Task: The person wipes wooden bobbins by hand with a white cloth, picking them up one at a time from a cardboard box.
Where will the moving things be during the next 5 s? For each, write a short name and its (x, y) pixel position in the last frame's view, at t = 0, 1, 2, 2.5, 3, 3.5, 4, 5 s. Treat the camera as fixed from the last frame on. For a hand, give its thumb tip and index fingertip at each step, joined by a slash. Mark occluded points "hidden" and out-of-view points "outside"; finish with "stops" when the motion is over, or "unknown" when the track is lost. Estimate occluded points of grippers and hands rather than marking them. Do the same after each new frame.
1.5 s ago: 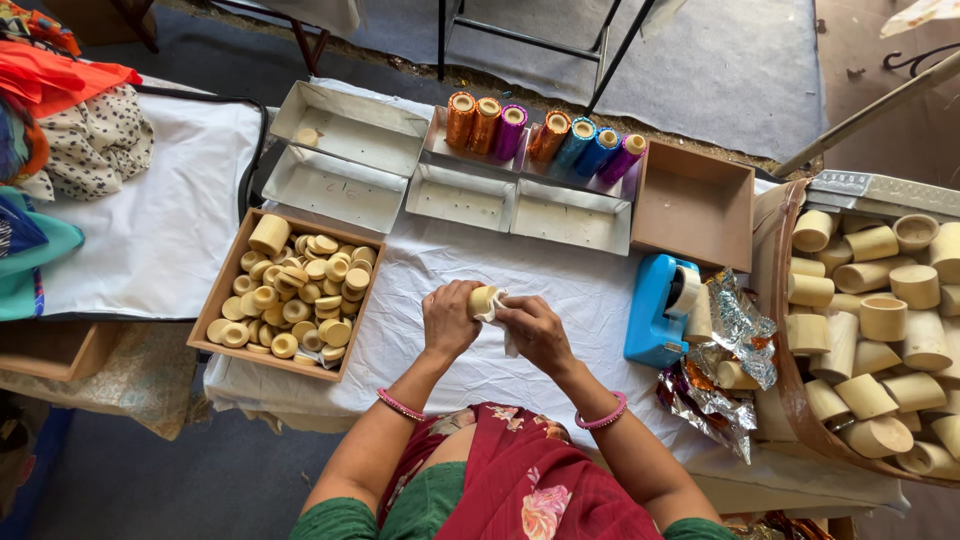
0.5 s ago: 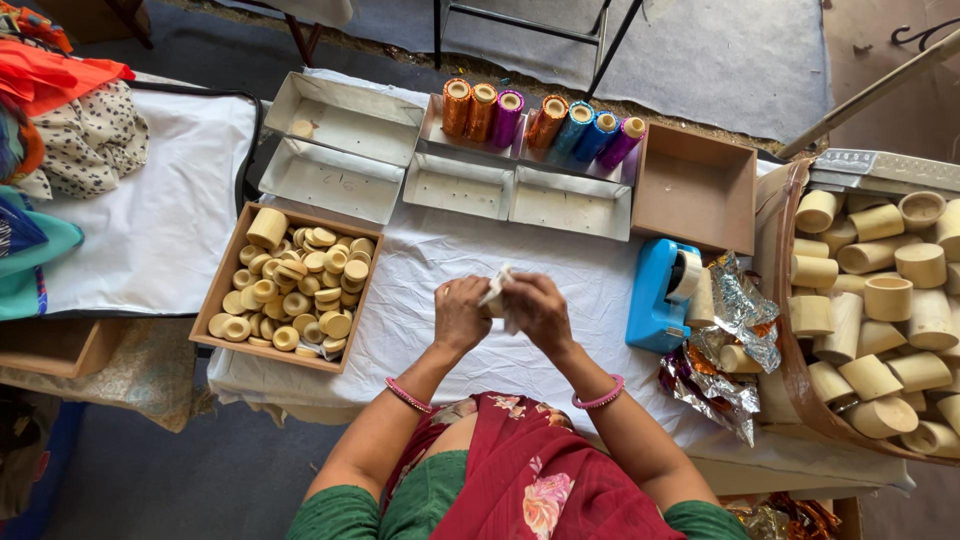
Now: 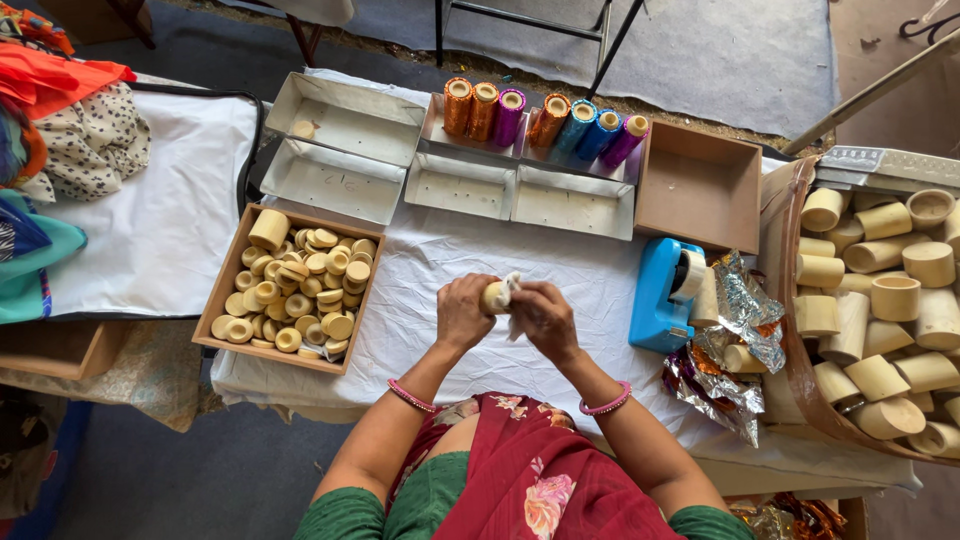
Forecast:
pale wooden cylindrical bobbin: (490, 299) (492, 297) (496, 300) (498, 303) (493, 304) (487, 295) (486, 289) (518, 297)
small white wiping cloth: (511, 299) (513, 309) (519, 301) (521, 308) (515, 311) (518, 304) (489, 320) (516, 295)
left hand: (494, 309)/(498, 283) (487, 301)/(494, 278) (487, 306)/(497, 283) (488, 310)/(497, 286) (489, 312)/(497, 288) (502, 310)/(494, 284) (464, 260)/(491, 265) (510, 299)/(503, 276)
right hand: (514, 305)/(514, 293) (515, 315)/(511, 305) (519, 306)/(518, 294) (521, 304)/(521, 294) (515, 311)/(516, 300) (522, 303)/(523, 291) (502, 337)/(494, 330) (524, 304)/(519, 295)

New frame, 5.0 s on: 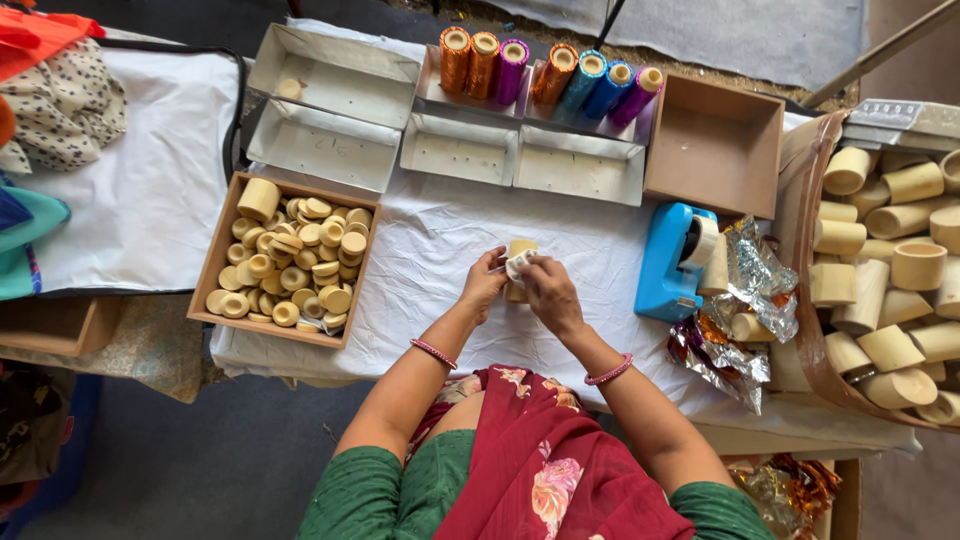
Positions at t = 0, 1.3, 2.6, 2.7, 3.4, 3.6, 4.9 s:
pale wooden cylindrical bobbin: (521, 268) (513, 274) (505, 267) (506, 254) (509, 270) (511, 264) (510, 260)
small white wiping cloth: (519, 268) (524, 257) (530, 242) (514, 261) (528, 231) (506, 266) (512, 261)
left hand: (512, 272)/(505, 247) (519, 304)/(499, 253) (487, 241)/(516, 248) (491, 239)/(509, 239) (499, 242)/(517, 245) (490, 240)/(514, 241) (504, 237)/(520, 238)
right hand: (526, 277)/(522, 268) (533, 267)/(526, 261) (525, 268)/(521, 252) (516, 273)/(516, 260) (530, 258)/(524, 248) (511, 285)/(503, 282) (530, 269)/(518, 255)

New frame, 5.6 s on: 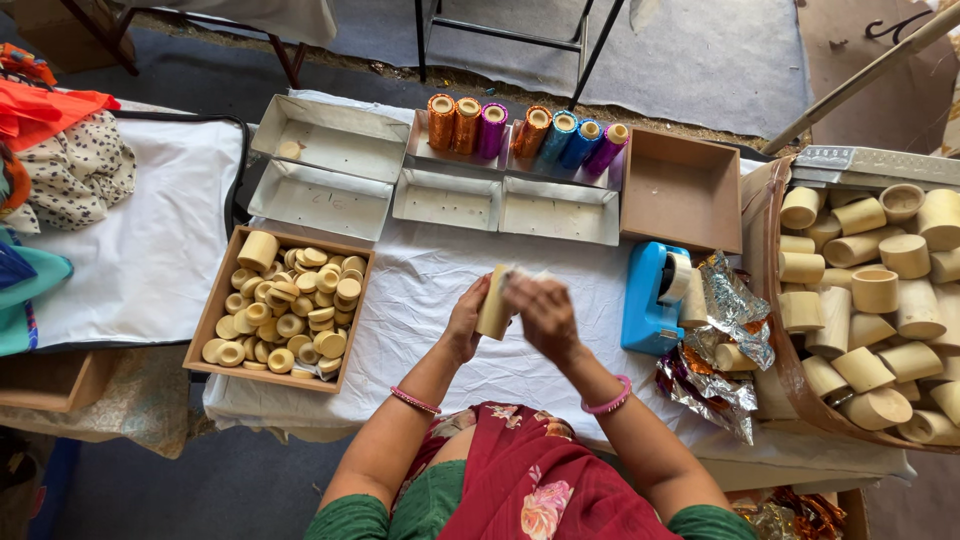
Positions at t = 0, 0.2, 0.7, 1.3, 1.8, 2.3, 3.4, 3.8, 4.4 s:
small white wiping cloth: (514, 280) (491, 312) (519, 268) (485, 325) (507, 283) (506, 289) (506, 287) (500, 293) (498, 299)
left hand: (486, 276)/(505, 273) (480, 275)/(504, 279) (491, 280)/(506, 284) (472, 276)/(494, 275) (476, 281)/(494, 283) (476, 280)/(497, 283) (474, 274)/(499, 282) (468, 278)/(496, 283) (490, 319)/(487, 285)
right hand: (519, 296)/(513, 285) (499, 333)/(486, 325) (518, 296)/(509, 285) (493, 339)/(482, 336) (508, 302)/(492, 296) (516, 297)/(507, 288) (516, 293)/(505, 284) (512, 301)/(503, 288) (503, 313)/(495, 297)

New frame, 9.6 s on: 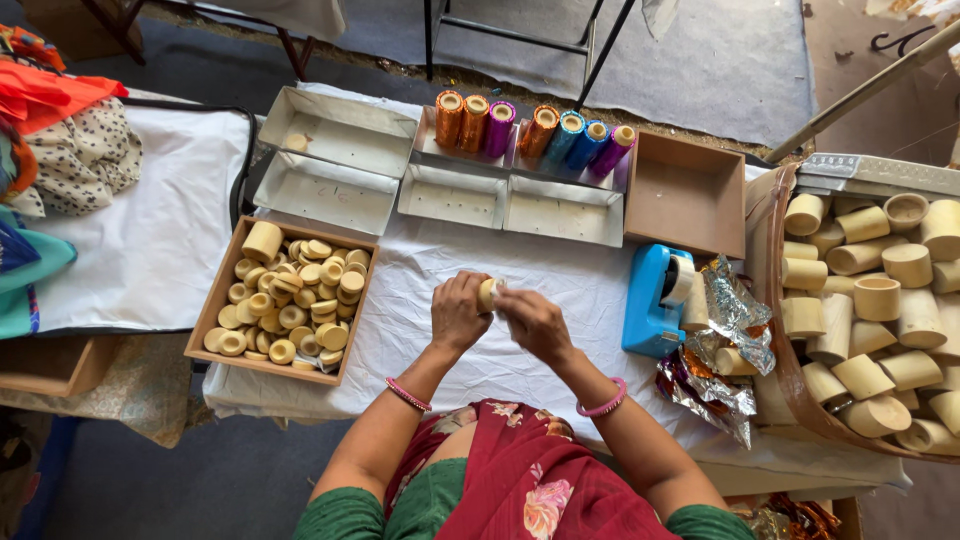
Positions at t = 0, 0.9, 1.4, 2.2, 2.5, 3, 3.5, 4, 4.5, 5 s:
small white wiping cloth: (499, 294) (509, 301) (506, 301) (511, 298) (510, 303) (510, 294) (491, 312) (491, 296) (498, 284) (473, 319)
left hand: (488, 302)/(486, 280) (485, 307)/(488, 282) (481, 310)/(480, 281) (494, 309)/(492, 284) (493, 309)/(490, 284) (492, 307)/(491, 280) (486, 281)/(469, 261) (464, 273)/(480, 280) (478, 281)/(496, 283) (466, 274)/(476, 279)
right hand: (502, 311)/(496, 303) (508, 303)/(503, 294) (502, 316)/(495, 309) (512, 306)/(507, 295) (511, 304)/(505, 293) (509, 301)/(504, 288) (494, 315)/(490, 303) (491, 313)/(477, 308) (508, 299)/(501, 289) (487, 336)/(472, 334)

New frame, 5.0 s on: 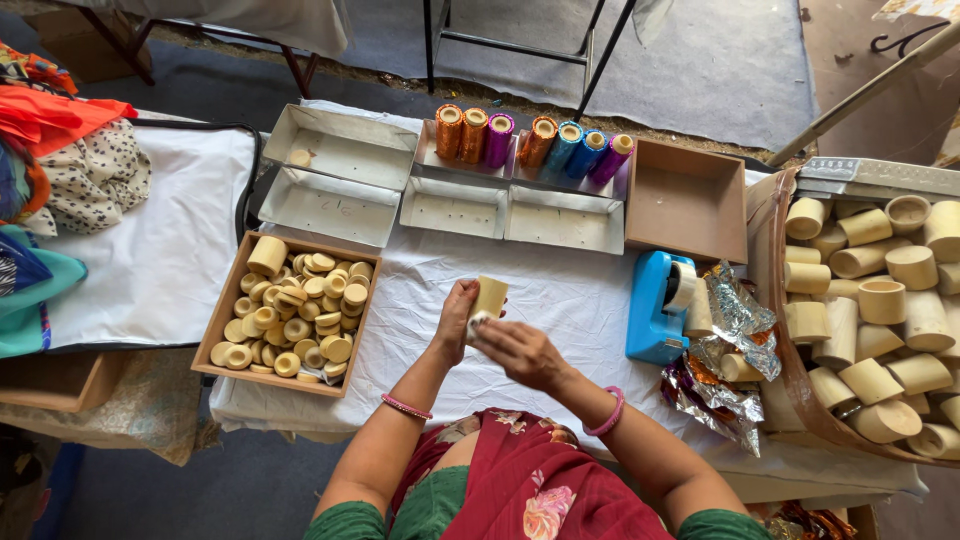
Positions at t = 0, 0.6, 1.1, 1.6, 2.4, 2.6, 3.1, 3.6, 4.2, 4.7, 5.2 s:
small white wiping cloth: (478, 326) (492, 305) (480, 322) (512, 277) (493, 314) (494, 308) (514, 278) (481, 331) (501, 293) (485, 325) (517, 267)
left hand: (471, 282)/(480, 286) (471, 283)/(478, 294) (476, 283)/(484, 294) (478, 287)/(487, 292) (483, 285)/(491, 293) (485, 289)/(494, 297) (480, 290)/(498, 296) (481, 290)/(501, 303) (488, 290)/(503, 296) stops
right hand: (493, 343)/(477, 340) (505, 310)/(495, 303) (488, 345)/(476, 342) (517, 302)/(507, 295) (507, 317)/(495, 315) (493, 334)/(478, 332) (518, 305)/(512, 296) (483, 350)/(477, 345) (514, 304)/(507, 299) (488, 347)/(477, 345) (508, 292)/(512, 275)

